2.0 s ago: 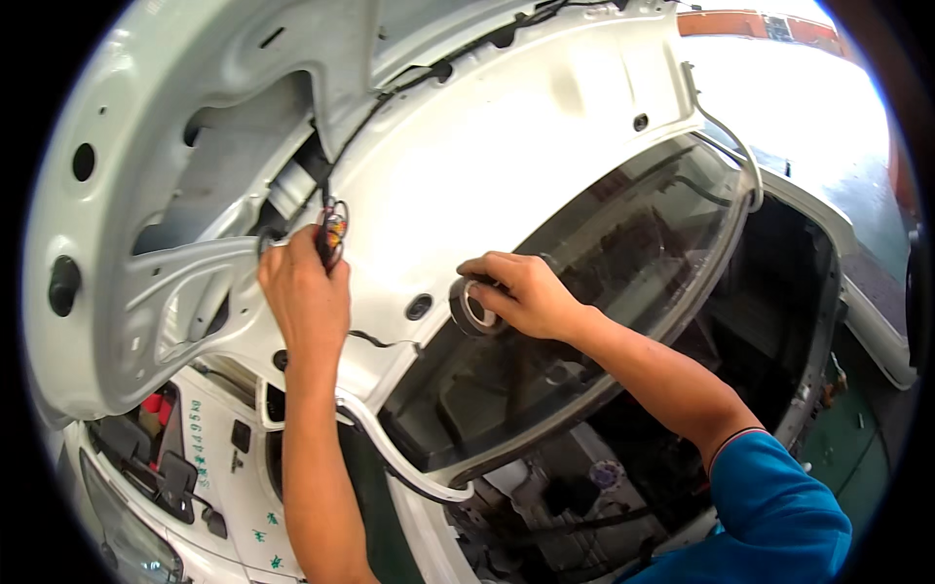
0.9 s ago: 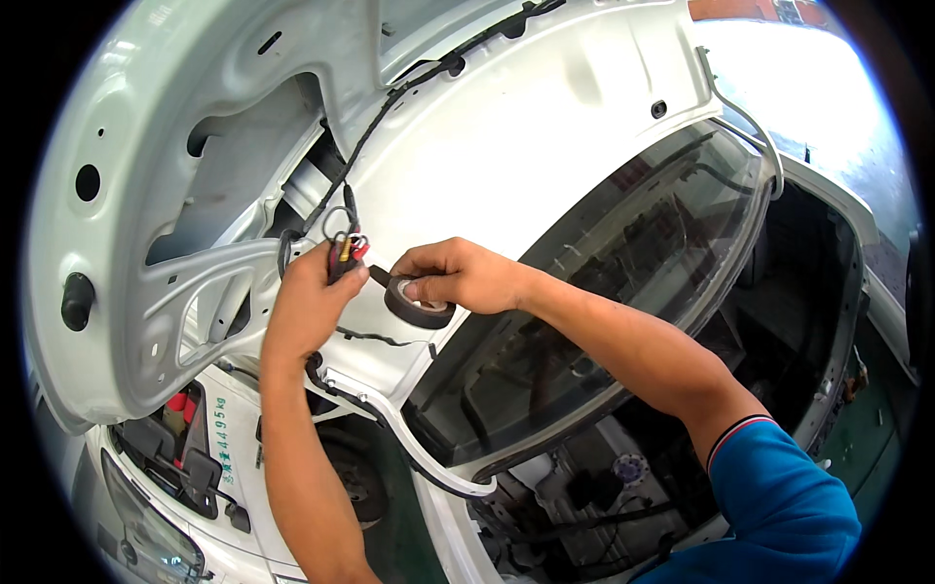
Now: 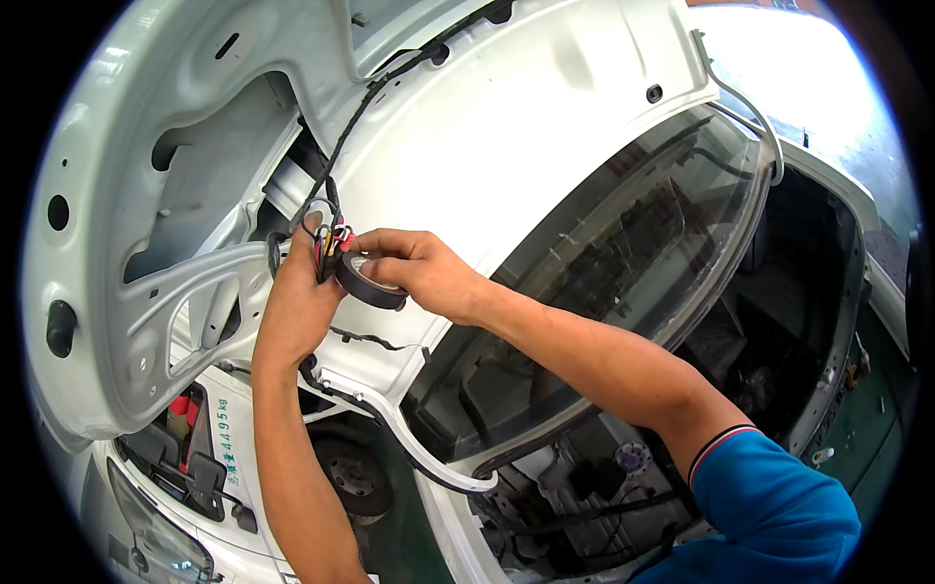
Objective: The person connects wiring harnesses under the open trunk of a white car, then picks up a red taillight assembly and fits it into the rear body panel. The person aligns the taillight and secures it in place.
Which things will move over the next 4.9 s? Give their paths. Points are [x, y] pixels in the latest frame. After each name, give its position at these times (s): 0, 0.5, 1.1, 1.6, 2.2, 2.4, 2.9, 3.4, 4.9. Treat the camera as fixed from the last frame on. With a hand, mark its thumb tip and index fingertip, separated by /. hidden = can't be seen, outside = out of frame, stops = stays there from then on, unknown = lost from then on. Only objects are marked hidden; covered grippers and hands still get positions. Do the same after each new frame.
black electrical tape roll: [370, 280] [377, 291] [392, 286] [387, 287] [389, 283] [385, 279] [404, 285] [337, 233] [376, 266]
coiled wire bundle with red and yellow plugs: [329, 245] [352, 252] [357, 253] [347, 254] [349, 256] [348, 247] [353, 249] [343, 266] [347, 248]
left hand: [344, 268]/[317, 220] [340, 281]/[333, 262] [368, 289]/[351, 247] [347, 272]/[345, 255] [353, 283]/[352, 254] [349, 273]/[348, 250] [344, 271]/[335, 245] [348, 286]/[332, 268] [341, 267]/[330, 256]
right hand: [368, 267]/[344, 251] [378, 275]/[353, 259] [358, 241]/[357, 257] [349, 247]/[348, 257] [350, 242]/[351, 253] [356, 247]/[354, 242] [397, 305]/[414, 291] [332, 230]/[365, 220] [371, 282]/[380, 266]

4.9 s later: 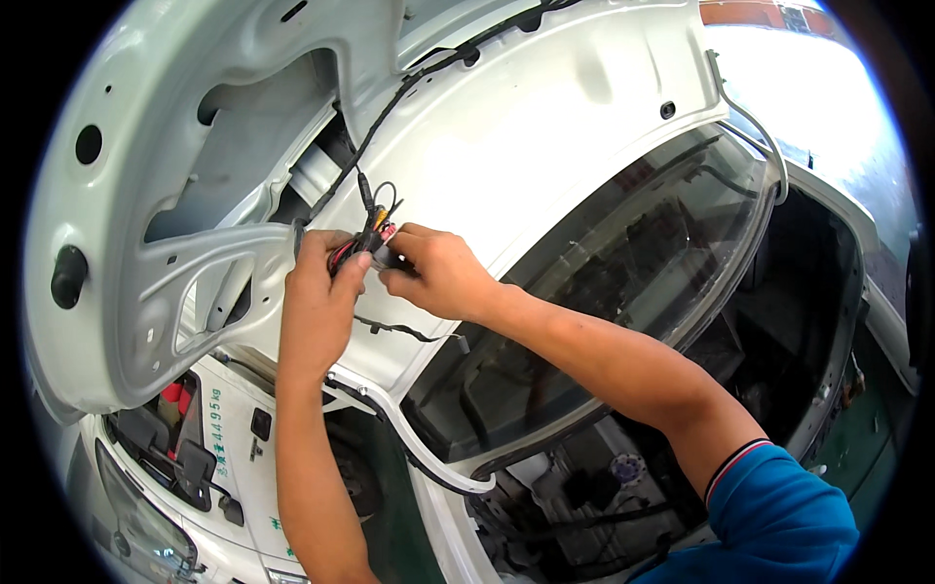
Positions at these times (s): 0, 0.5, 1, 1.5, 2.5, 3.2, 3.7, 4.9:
black electrical tape roll: [394, 258] [396, 253] [323, 218] [401, 267] [325, 214] [419, 276] [430, 276] [546, 394]
coiled wire bundle with red and yellow plugs: [368, 238] [380, 228] [371, 256] [381, 235] [369, 251] [384, 232] [397, 234] [369, 212]
left hand: [361, 256]/[350, 245] [371, 268]/[363, 252] [377, 277]/[367, 271] [369, 259]/[360, 233] [375, 271]/[365, 263] [371, 256]/[360, 250] [382, 251]/[370, 237] [377, 226]/[358, 211]
right hand: [388, 274]/[397, 260] [417, 275]/[428, 253] [327, 230]/[349, 215] [414, 267]/[424, 225] [319, 222]/[338, 209] [405, 269]/[383, 260] [418, 267]/[411, 257] [538, 388]/[529, 373]

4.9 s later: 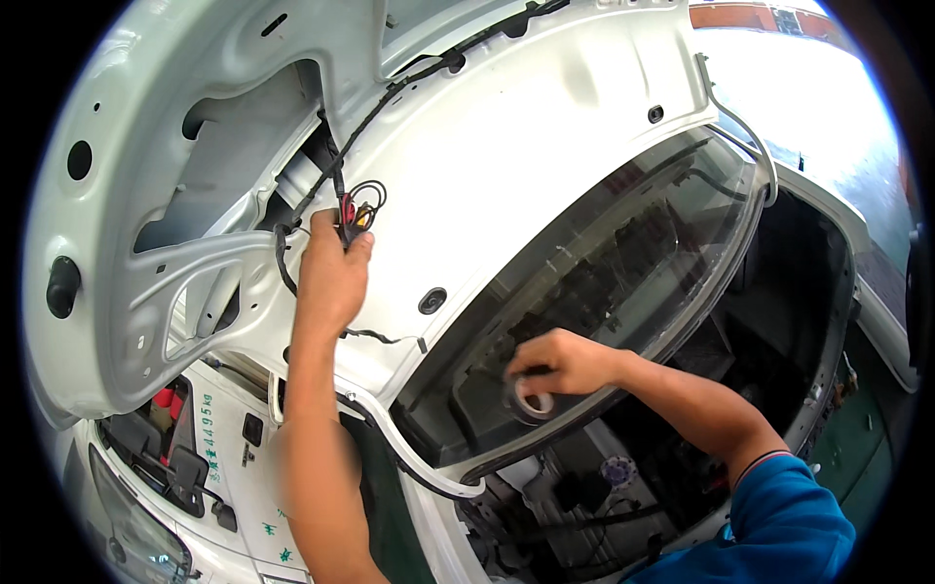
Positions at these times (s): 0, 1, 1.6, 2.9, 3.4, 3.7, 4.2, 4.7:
black electrical tape roll: [532, 399] [648, 337] stops
coiled wire bundle with red and yellow plugs: [355, 219] [384, 238] [384, 238] [384, 238] [326, 204] [308, 179] [322, 181] [294, 187]
left hand: [362, 233]/[345, 217] [556, 504]/[552, 494] [558, 514]/[554, 505] [388, 325]/[363, 291] [337, 216]/[310, 205] [317, 188]/[301, 187] [337, 170]/[315, 173] [324, 179]/[315, 168]
right hand: [524, 393]/[516, 379] [653, 331]/[655, 307] [670, 307]/[671, 297] [661, 322]/[662, 314] [665, 319]/[666, 312] stops

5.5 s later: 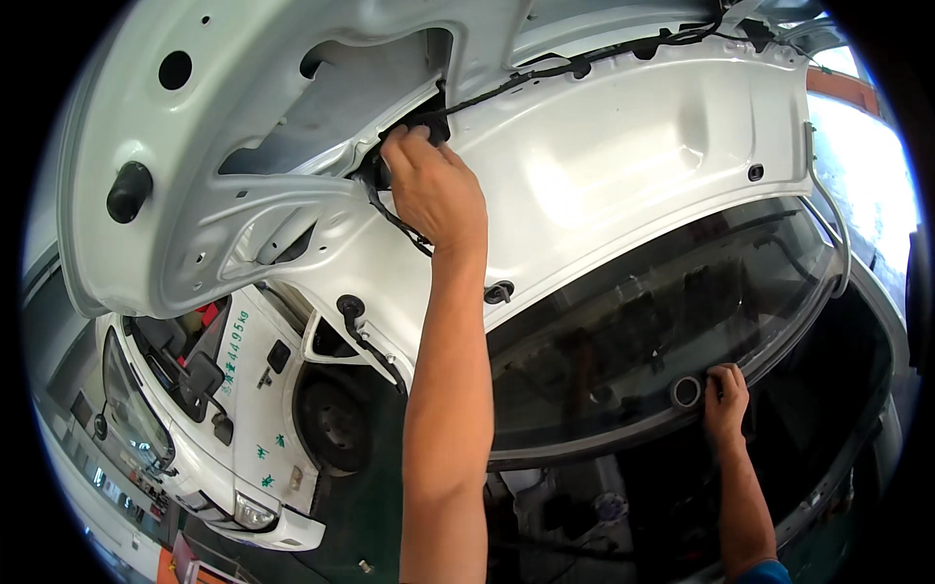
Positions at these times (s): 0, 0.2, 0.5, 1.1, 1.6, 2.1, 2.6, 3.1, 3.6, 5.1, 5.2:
coiled wire bundle with red and yellow plugs: [409, 143] [411, 142] [425, 142] [427, 137] [430, 136] [411, 146] [416, 121] [421, 128] [416, 123] [424, 132] [423, 132]
left hand: [441, 150]/[417, 128] [443, 166]/[425, 137] [444, 151]/[426, 134] [444, 153]/[427, 133] [455, 150]/[426, 128] [419, 154]/[404, 133] [429, 132]/[422, 127] [444, 174]/[441, 142] [449, 169]/[432, 128] [431, 154]/[409, 116] [425, 151]/[407, 116]

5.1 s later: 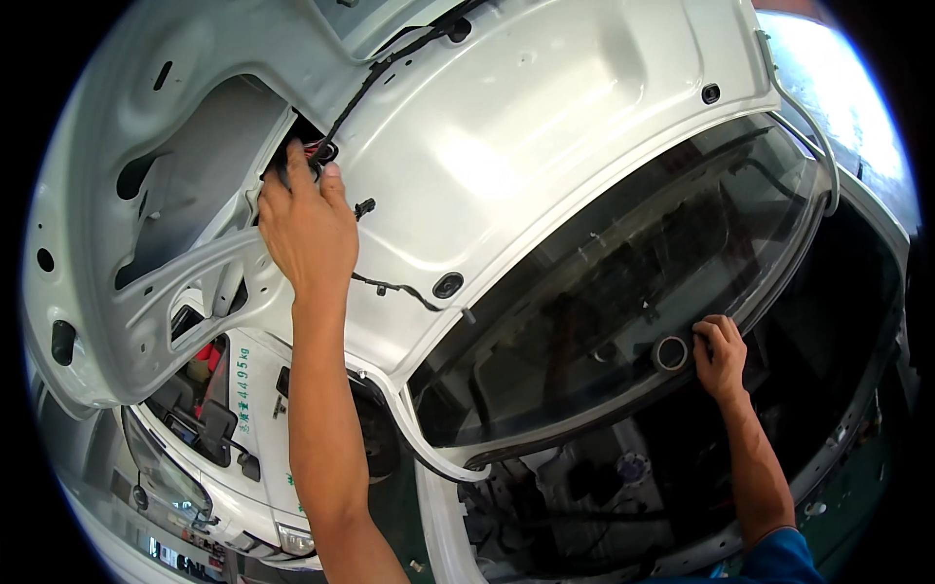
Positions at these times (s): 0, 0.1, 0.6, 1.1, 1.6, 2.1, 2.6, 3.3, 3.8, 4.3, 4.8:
coiled wire bundle with red and yellow plugs: [313, 153] [315, 152] [311, 150] [307, 140] [320, 150] [319, 151] [311, 132] [316, 153] stops
black wiring harness with connector: [321, 146] [321, 146] [321, 146] [321, 146] [321, 146] [321, 146] [321, 146] [321, 146] [321, 146] [321, 146] [285, 206]
left hand: [328, 172]/[296, 141] [322, 170]/[297, 140] [317, 170]/[309, 135] [325, 161]/[317, 135] [326, 159]/[309, 129] [344, 173]/[303, 138] [351, 167]/[320, 151] [371, 198]/[327, 164] [499, 464]/[494, 454] [512, 521]/[510, 511] [525, 533]/[523, 525]
right hand: [701, 337]/[701, 327] [701, 337]/[701, 326] [702, 336]/[700, 327] [702, 336]/[701, 327] [703, 336]/[701, 327] [703, 335]/[701, 326] [703, 336]/[701, 327] [703, 335]/[701, 325] [705, 333]/[703, 325] [640, 277]/[643, 264] [354, 185]/[362, 178]

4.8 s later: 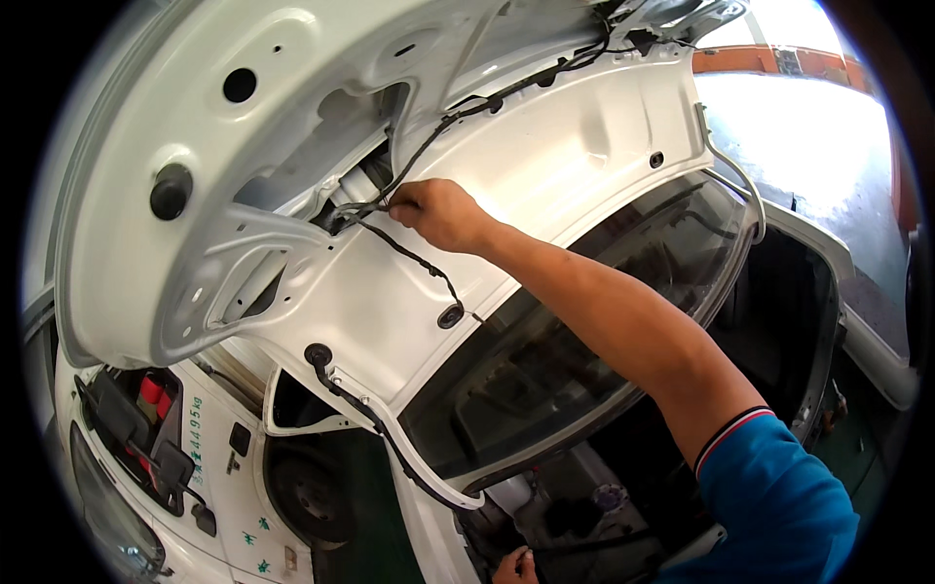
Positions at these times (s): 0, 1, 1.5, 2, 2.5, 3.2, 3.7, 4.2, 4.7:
black wiring harness with connector: [371, 206] [385, 190] [367, 188] [363, 213] [357, 205] [356, 215] [363, 222] [348, 225] [341, 220]
left hand: [530, 552]/[525, 547] [373, 221]/[372, 186] [361, 195]/[356, 183] [360, 181]/[352, 183] [352, 183]/[343, 179] [347, 216]/[335, 206] [363, 207]/[348, 212] [349, 201]/[347, 207] [341, 201]/[343, 204]
right hand: [396, 213]/[398, 210] [581, 319]/[576, 304] [604, 328]/[602, 321] [604, 328]/[602, 323] [603, 328]/[601, 323] [604, 328]/[602, 324] [604, 328]/[602, 323] [600, 334]/[599, 329] [595, 340]/[595, 336]

